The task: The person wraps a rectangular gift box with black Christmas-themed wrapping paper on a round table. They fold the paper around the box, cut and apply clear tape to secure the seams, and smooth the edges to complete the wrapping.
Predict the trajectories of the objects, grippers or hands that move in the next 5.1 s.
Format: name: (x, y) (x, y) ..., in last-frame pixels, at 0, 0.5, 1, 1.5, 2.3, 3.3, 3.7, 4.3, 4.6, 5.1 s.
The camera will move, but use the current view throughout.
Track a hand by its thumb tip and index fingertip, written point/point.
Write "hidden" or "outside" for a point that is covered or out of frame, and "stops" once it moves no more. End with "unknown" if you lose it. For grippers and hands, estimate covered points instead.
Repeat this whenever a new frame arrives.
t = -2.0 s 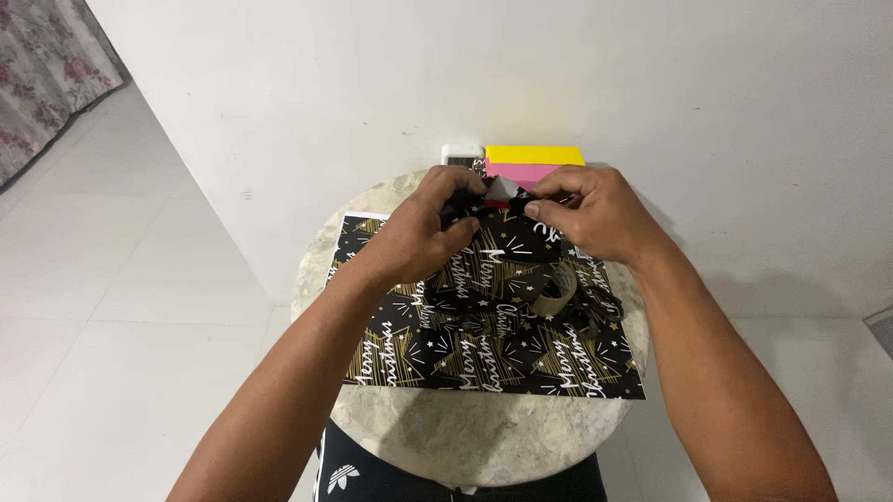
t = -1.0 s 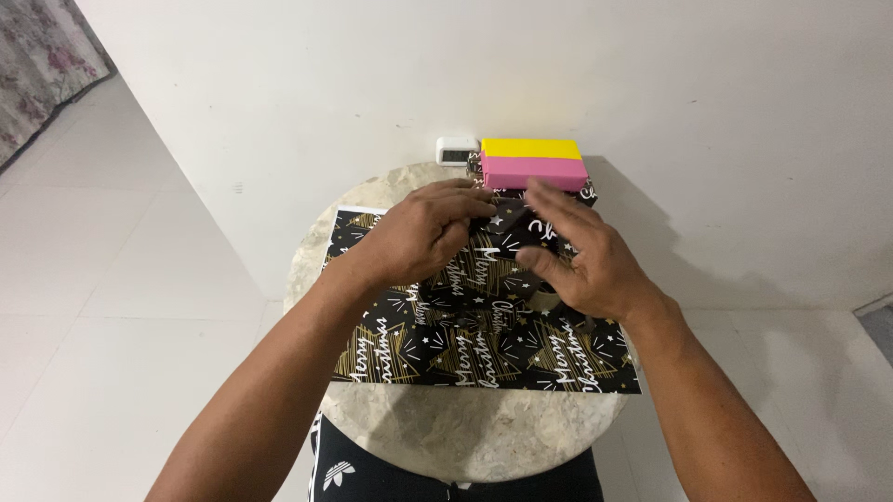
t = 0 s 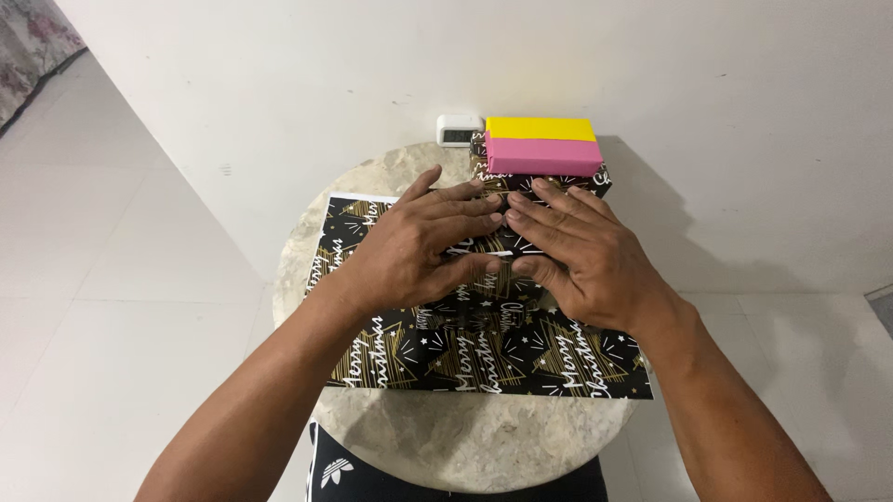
left hand: (495, 269)/(500, 222) (496, 265)/(496, 225) (493, 263)/(497, 223) (494, 267)/(497, 229) (494, 267)/(494, 227) (492, 258)/(461, 175) (488, 256)/(459, 175) (485, 257)/(460, 177) (489, 261)/(460, 179) (498, 279)/(497, 184)
right hand: (514, 269)/(505, 223) (514, 262)/(508, 225) (501, 272)/(508, 211) (491, 296)/(512, 200) (479, 292)/(501, 188) (481, 277)/(498, 182) (466, 288)/(482, 190) (462, 299)/(473, 191) (501, 291)/(527, 192) (486, 291)/(504, 180)

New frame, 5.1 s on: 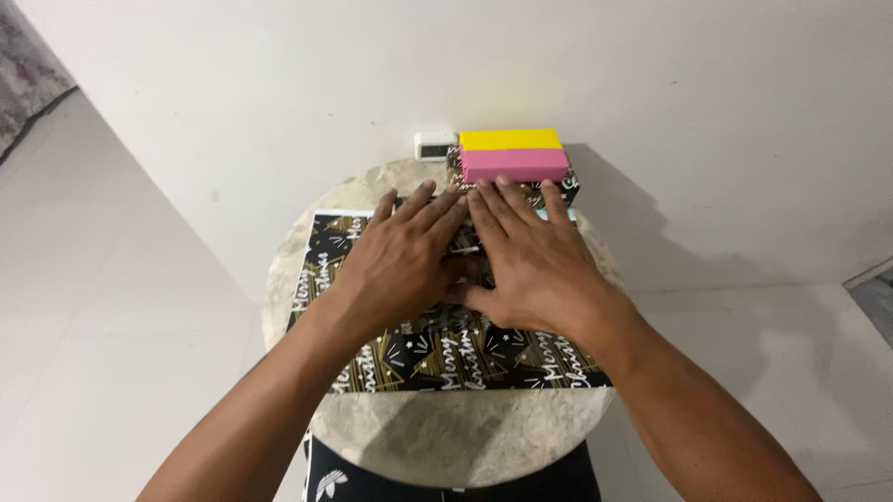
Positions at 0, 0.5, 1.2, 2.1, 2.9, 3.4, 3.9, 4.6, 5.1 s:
left hand: (475, 284)/(469, 196) (475, 270)/(463, 200) (478, 269)/(462, 201) (467, 240)/(467, 192) (454, 185)/(465, 169) (450, 182)/(467, 172) (461, 180)/(466, 168) (469, 182)/(467, 165) (464, 187)/(468, 179)
right hand: (465, 297)/(476, 192) (480, 291)/(518, 192) (491, 305)/(513, 203) (490, 226)/(479, 205) (487, 184)/(482, 175) (500, 183)/(482, 175) (484, 183)/(480, 171) (482, 181)/(470, 170) (484, 187)/(475, 179)

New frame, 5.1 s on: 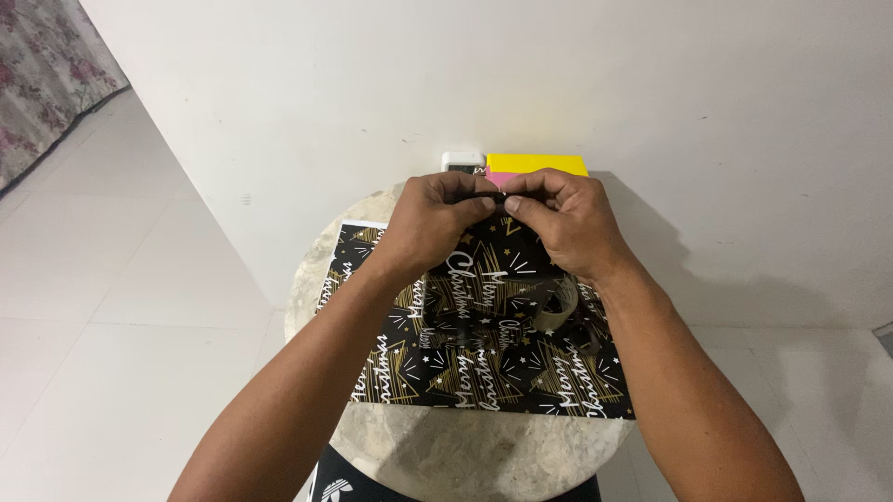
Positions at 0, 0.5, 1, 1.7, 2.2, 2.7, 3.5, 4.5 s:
left hand: (491, 202)/(495, 196) (493, 192)/(494, 196) (497, 198)/(497, 190) (492, 196)/(494, 196) (493, 198)/(495, 200) (492, 197)/(494, 200) (489, 198)/(491, 199) (474, 243)/(488, 223)
right hand: (510, 204)/(502, 195) (509, 192)/(505, 199) (509, 188)/(503, 201) (510, 198)/(507, 200) (510, 194)/(507, 199) (517, 196)/(514, 200) (503, 211)/(499, 191) (526, 249)/(508, 237)

